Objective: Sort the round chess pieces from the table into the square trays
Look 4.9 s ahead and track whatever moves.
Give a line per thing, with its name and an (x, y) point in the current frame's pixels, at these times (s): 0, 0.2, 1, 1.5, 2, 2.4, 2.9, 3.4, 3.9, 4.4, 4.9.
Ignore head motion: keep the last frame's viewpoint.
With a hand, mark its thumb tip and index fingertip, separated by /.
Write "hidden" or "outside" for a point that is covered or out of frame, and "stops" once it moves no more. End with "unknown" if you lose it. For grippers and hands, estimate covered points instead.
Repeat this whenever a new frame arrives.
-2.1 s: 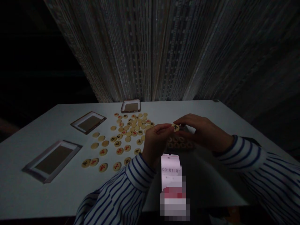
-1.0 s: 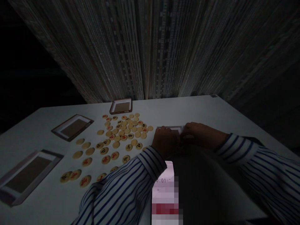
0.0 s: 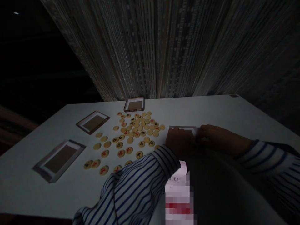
round wooden chess piece with red character: hidden hidden hidden (128, 137) (120, 134) (119, 136) (129, 143) stops
left hand: (192, 140)/(188, 140) (191, 139)/(187, 140) (130, 139)/(129, 140) (129, 138)/(129, 137) (118, 132)/(123, 130) (117, 135)/(122, 134) (108, 137)/(111, 134) (109, 137)/(113, 134) (120, 135)/(121, 130) (111, 135)/(111, 139) (113, 134)/(115, 134)
right hand: (200, 143)/(194, 142) (201, 142)/(196, 143) (179, 137)/(176, 140) (166, 140)/(164, 142) (142, 141)/(139, 137) (121, 140)/(118, 136) (128, 144)/(129, 144) (128, 136)/(128, 136) (118, 131)/(122, 132) (144, 129)/(145, 131) (146, 141)/(146, 142)

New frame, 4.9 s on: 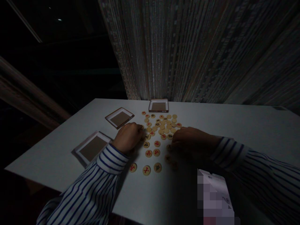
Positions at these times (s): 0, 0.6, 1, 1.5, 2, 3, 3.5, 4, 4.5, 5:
round wooden chess piece with red character: hidden hidden hidden hidden (183, 137) (156, 133) hidden hidden hidden hidden
round wooden chess piece with red character: hidden hidden hidden hidden hidden hidden hidden (177, 133) (181, 133) (181, 139)
left hand: (143, 132)/(143, 133) (171, 143)/(170, 133) (175, 140)/(174, 136) (174, 141)/(172, 144) (176, 143)/(175, 142) (157, 134)/(156, 133) (155, 137)/(154, 140) (161, 136)/(162, 134) (182, 137)/(181, 133) (181, 138)/(177, 140)
right hand: (176, 145)/(174, 146) (173, 135)/(171, 135) (180, 133)/(180, 135) (185, 141)/(184, 139) (186, 139)/(185, 141) (183, 137)/(177, 136) (180, 139)/(177, 140) (178, 133)/(175, 135) (184, 129)/(181, 131) (192, 131)/(189, 129)

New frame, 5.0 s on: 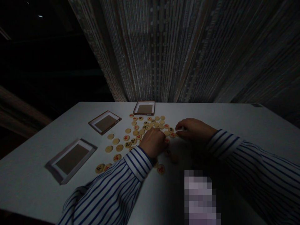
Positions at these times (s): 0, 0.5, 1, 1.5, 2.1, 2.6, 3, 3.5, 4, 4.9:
round wooden chess piece with red character: hidden (176, 128) (178, 131) (181, 134) (179, 136) (179, 136) hidden hidden hidden hidden
left hand: (167, 141)/(163, 142) (172, 139)/(170, 133) (180, 131)/(178, 131) (180, 134)/(176, 133) (160, 142)/(162, 137) (172, 162)/(173, 156) (168, 159)/(162, 163) (166, 158)/(162, 162) (168, 143)/(164, 137) (167, 135)/(164, 136)
right hand: (178, 132)/(176, 130) (177, 129)/(175, 130) (182, 125)/(179, 128) (189, 130)/(187, 132) (174, 157)/(174, 158) (172, 154)/(171, 161) (170, 135)/(168, 134) (167, 134)/(164, 133) (168, 128)/(166, 128) (177, 126)/(175, 127)

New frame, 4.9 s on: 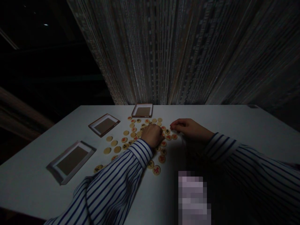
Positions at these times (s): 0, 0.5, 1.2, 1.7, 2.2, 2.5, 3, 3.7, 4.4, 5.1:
round wooden chess piece with black character: hidden hidden (150, 132) (123, 146) (123, 154) (123, 159) stops
round wooden chess piece with black character: hidden hidden hidden hidden hidden hidden hidden (124, 132) (119, 126) (160, 124)
left hand: (163, 137)/(160, 138) (143, 132)/(145, 131) (150, 136)/(150, 129) (120, 150)/(123, 146) unknown
right hand: (172, 127)/(170, 128) (158, 136)/(156, 134) (150, 130)/(150, 133) (149, 136)/(149, 138) (140, 135)/(138, 134) (138, 135)/(136, 134) (123, 129)/(123, 131) (125, 134)/(124, 133) (122, 123)/(122, 126) (160, 124)/(159, 124)

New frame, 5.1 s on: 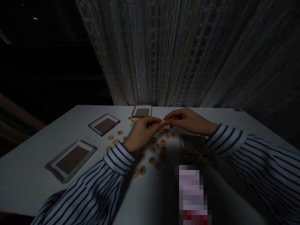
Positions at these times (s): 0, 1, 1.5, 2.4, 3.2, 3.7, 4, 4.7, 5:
round wooden chess piece with black character: hidden hidden hidden hidden hidden hidden hidden (195, 140) (202, 140)
left hand: (165, 124)/(163, 123) (196, 143)/(195, 147) (200, 148)/(198, 150) (184, 143)/(186, 144) (134, 144)/(139, 142) (134, 153)/(138, 152) (143, 154)/(148, 150) (191, 141)/(193, 143) (200, 140)/(205, 139)
right hand: (164, 122)/(162, 123) (210, 145)/(205, 146) (211, 145)/(208, 147) (208, 140)/(203, 141) (171, 143)/(167, 143) (167, 152)/(163, 149) (166, 154)/(165, 150) (193, 145)/(192, 140) (203, 145)/(199, 140)

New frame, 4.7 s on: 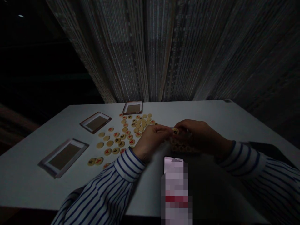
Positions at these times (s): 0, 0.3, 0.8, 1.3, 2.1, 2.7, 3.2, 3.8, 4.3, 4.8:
round wooden chess piece with black character: (175, 131) (182, 131) (184, 131) (184, 133) hidden hidden hidden hidden hidden hidden
round wooden chess piece with black character: (118, 140) (118, 140) (118, 140) (118, 140) (118, 140) (118, 140) (118, 140) (118, 140) (119, 139) (123, 136)
left hand: (172, 132)/(174, 134) (180, 131)/(185, 129) (183, 129)/(186, 129) (174, 130)/(174, 129) (172, 131)/(172, 131) (171, 131)/(171, 130) (134, 129)/(134, 128) (82, 148)/(88, 144) (91, 147)/(98, 144) (111, 137)/(117, 143)
right hand: (173, 136)/(174, 131) (182, 135)/(180, 130) (188, 136)/(181, 130) (187, 135)/(183, 133) (187, 137)/(184, 137) (190, 138)/(184, 139) (188, 123)/(181, 123) (137, 137)/(135, 139) (112, 142)/(115, 141) (113, 144)/(117, 137)

